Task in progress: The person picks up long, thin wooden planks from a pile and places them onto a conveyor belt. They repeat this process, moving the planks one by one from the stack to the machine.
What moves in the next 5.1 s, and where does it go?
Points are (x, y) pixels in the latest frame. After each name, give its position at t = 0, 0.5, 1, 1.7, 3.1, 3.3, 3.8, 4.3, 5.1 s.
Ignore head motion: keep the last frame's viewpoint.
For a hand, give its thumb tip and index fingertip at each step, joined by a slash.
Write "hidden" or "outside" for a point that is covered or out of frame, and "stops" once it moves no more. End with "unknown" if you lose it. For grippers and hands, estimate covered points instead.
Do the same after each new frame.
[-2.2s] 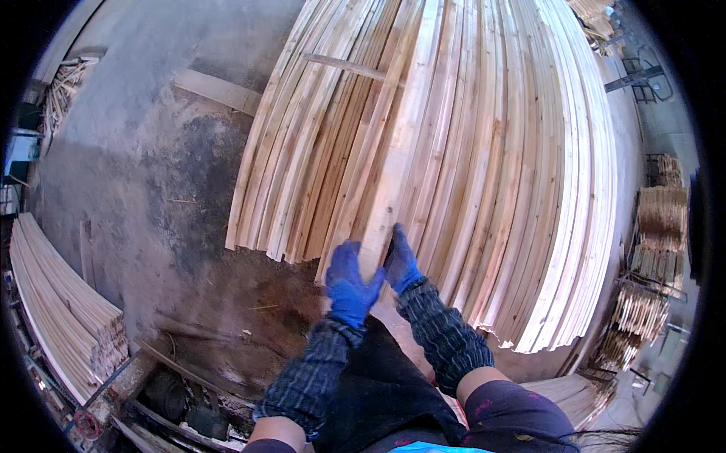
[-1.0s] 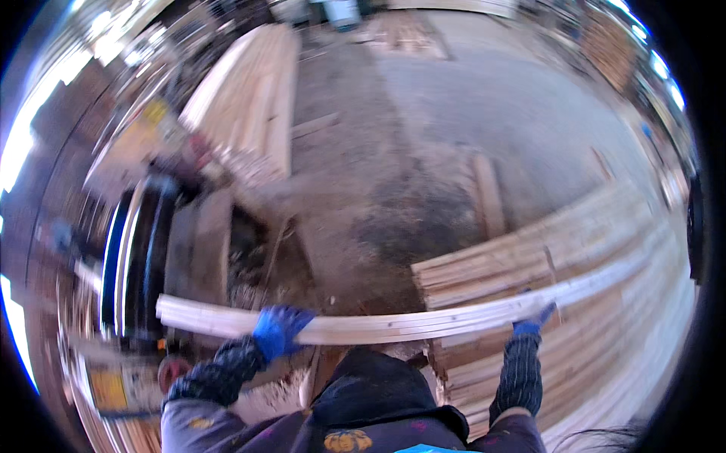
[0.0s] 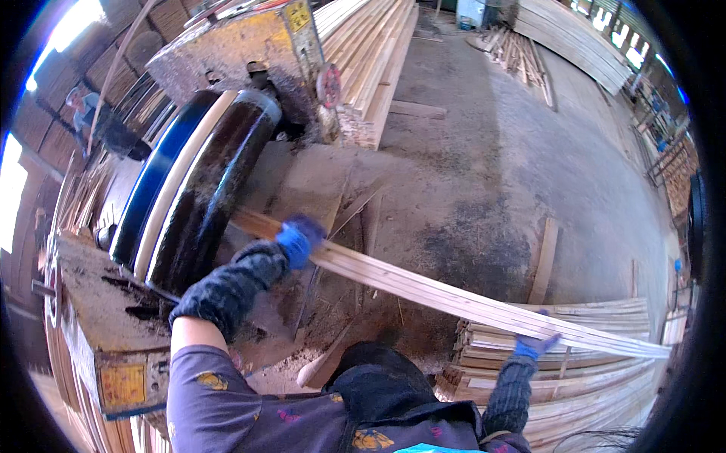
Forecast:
bundle of long thin wooden planks: (437, 294) (477, 305) (492, 313) (530, 299) (552, 289) (552, 289) (576, 293) (519, 262) (302, 249)
left hand: (310, 255)/(319, 233) (447, 314)/(452, 289) (380, 305)/(399, 265) (510, 315)/(531, 289) (467, 400)/(465, 383) (470, 403)/(463, 386) (571, 308)/(582, 287) (521, 292)/(520, 269) (516, 406)/(516, 393)
right hand: (560, 333)/(546, 310) (510, 315)/(499, 301) (528, 339)/(520, 311) (455, 403)/(451, 392) (446, 403)/(443, 397) (458, 406)/(454, 403) (497, 396)/(489, 391) (491, 407)/(483, 402) (477, 406)/(473, 400)

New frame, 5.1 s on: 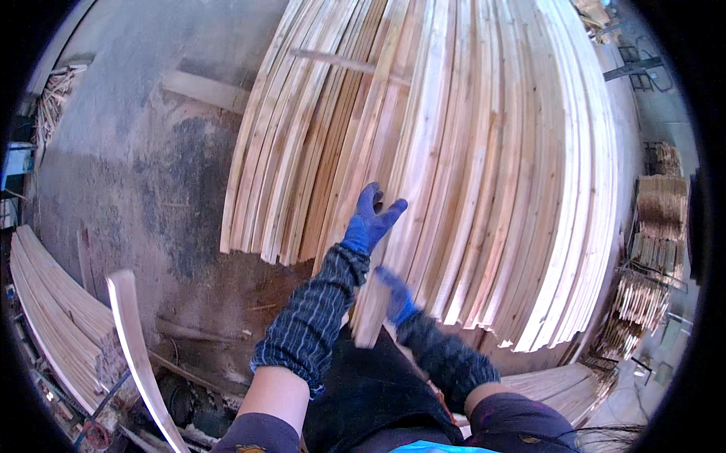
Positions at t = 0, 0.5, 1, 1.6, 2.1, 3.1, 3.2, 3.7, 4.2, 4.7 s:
bundle of long thin wooden planks: (422, 130) (388, 144) (241, 423) outside (163, 434) (176, 441) (174, 446) (173, 448) (153, 431) (149, 414)
left hand: (401, 203)/(377, 187) (331, 406)/(314, 367) outside outside (193, 452)/(177, 444) (202, 438)/(173, 425) (197, 437)/(164, 423) (187, 430)/(160, 417) (182, 415)/(144, 398) (173, 402)/(131, 382)
right hand: (381, 270)/(369, 271) (413, 182)/(365, 182) (375, 77)/(332, 85) (40, 160)/(58, 120) (131, 250)/(137, 232) (175, 334)/(134, 336) (175, 354)/(138, 358) (168, 345)/(121, 341) (160, 356)/(134, 344) (309, 322)/(337, 296)

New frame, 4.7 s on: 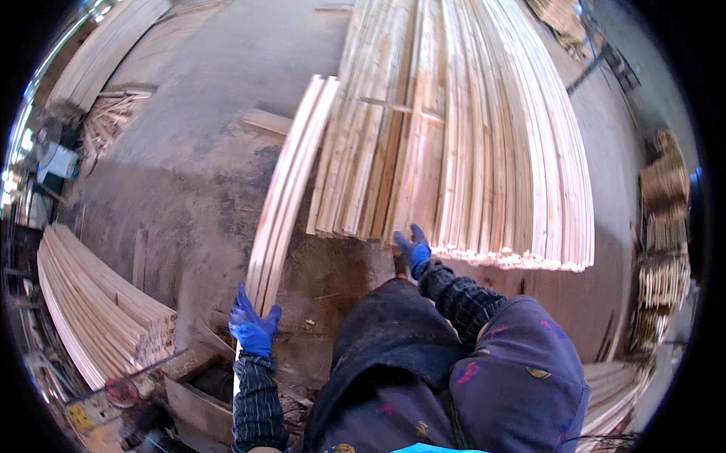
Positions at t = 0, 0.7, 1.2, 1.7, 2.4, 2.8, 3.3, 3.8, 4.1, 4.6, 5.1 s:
bundle of long thin wooden planks: (261, 297) (269, 234) (277, 307) hidden hidden hidden hidden hidden hidden hidden hidden
bundle of long thin wooden planks: hidden (445, 160) (451, 140) (442, 119) (432, 105) (401, 188) (379, 232) (328, 259) (297, 281) (291, 315) (282, 345)
left hand: (274, 309)/(239, 284) (269, 251)/(240, 224) (297, 255)/(269, 240) (444, 211)/(419, 197) (378, 330)/(364, 321) (394, 278)/(365, 276) (376, 317)/(335, 308) (315, 338)/(272, 325) (275, 393)/(243, 385) (311, 314)/(278, 300) (295, 367)/(264, 356)
right hand: (394, 235)/(408, 225) (440, 248)/(438, 248) (443, 240)/(437, 243) (431, 243)/(421, 244) (434, 111)/(420, 114) (403, 175)/(384, 186) (414, 133)/(390, 144) (410, 101)/(368, 103) (368, 123)/(343, 125) (338, 228)/(310, 246) (342, 167)/(329, 177)

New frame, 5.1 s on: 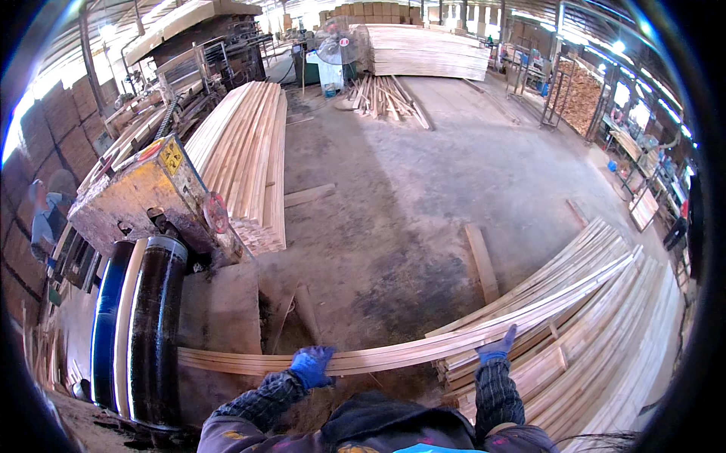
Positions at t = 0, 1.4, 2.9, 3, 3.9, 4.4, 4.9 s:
bundle of long thin wooden planks: (352, 362) (273, 370) hidden hidden hidden hidden hidden
bundle of long thin wooden planks: hidden hidden (548, 394) (548, 394) (553, 355) (546, 357) (504, 371)
left hand: (338, 380)/(333, 351) (386, 371)/(380, 340) (463, 379)/(473, 353) (465, 384)/(475, 360) (511, 393)/(502, 388) (439, 416)/(424, 406) (421, 423)/(402, 398)
right hand: (512, 326)/(494, 323) (462, 330)/(448, 327) (476, 446)/(456, 448) (476, 446)/(457, 447) (507, 411)/(494, 403) (551, 354)/(542, 352) (547, 362)/(528, 353)

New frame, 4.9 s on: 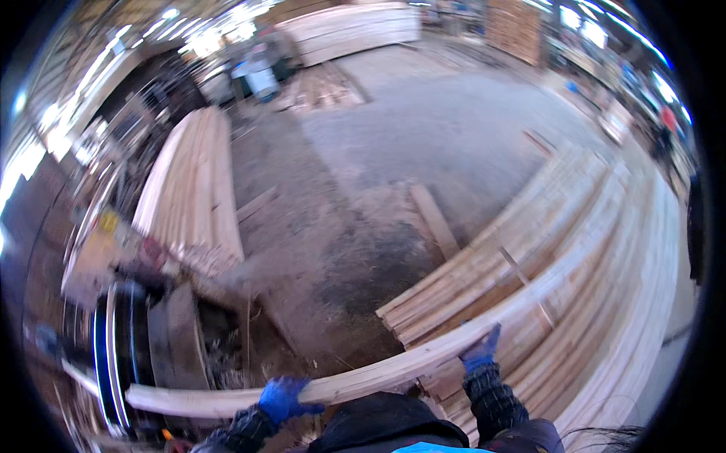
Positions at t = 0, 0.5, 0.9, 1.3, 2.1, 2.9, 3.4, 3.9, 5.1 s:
bundle of long thin wooden planks: (454, 343) (417, 342) (392, 324) (384, 333) (369, 330) (318, 345) (302, 339) (371, 289) hidden
left hand: (322, 411)/(308, 386) (322, 390)/(308, 357) (248, 378)/(237, 354) (257, 372)/(251, 348) (265, 376)/(261, 353) (269, 374)/(265, 346) (301, 356)/(298, 320) (351, 320)/(349, 280) (490, 357)/(483, 354)
right hand: (498, 330)/(474, 321) (518, 302)/(494, 289) (475, 280)/(464, 266) (416, 333)/(390, 313) (393, 309)/(390, 308) (409, 309)/(394, 300) (356, 343)/(341, 340) (445, 421)/(435, 416) (449, 390)/(436, 382)

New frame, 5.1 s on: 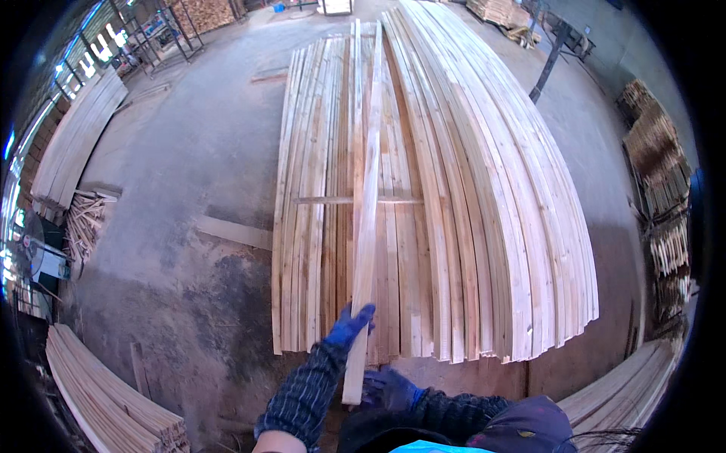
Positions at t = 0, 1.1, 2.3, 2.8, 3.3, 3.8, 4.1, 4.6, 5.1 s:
bundle of long thin wooden planks: (368, 210) (323, 384) (255, 439) (245, 419) (257, 452) outside outside (241, 438) (239, 401)
left hand: (375, 309)/(370, 306) outside outside outside/(236, 444) outside outside outside (258, 445)/(220, 429) (248, 409)/(210, 387)
right hand: (381, 366)/(364, 369) (355, 280)/(332, 288) (272, 365)/(244, 373) (261, 383)/(245, 384) (275, 366)/(253, 367) (277, 372)/(255, 379) (295, 331)/(266, 335) (267, 403)/(261, 413) (432, 362)/(417, 360)

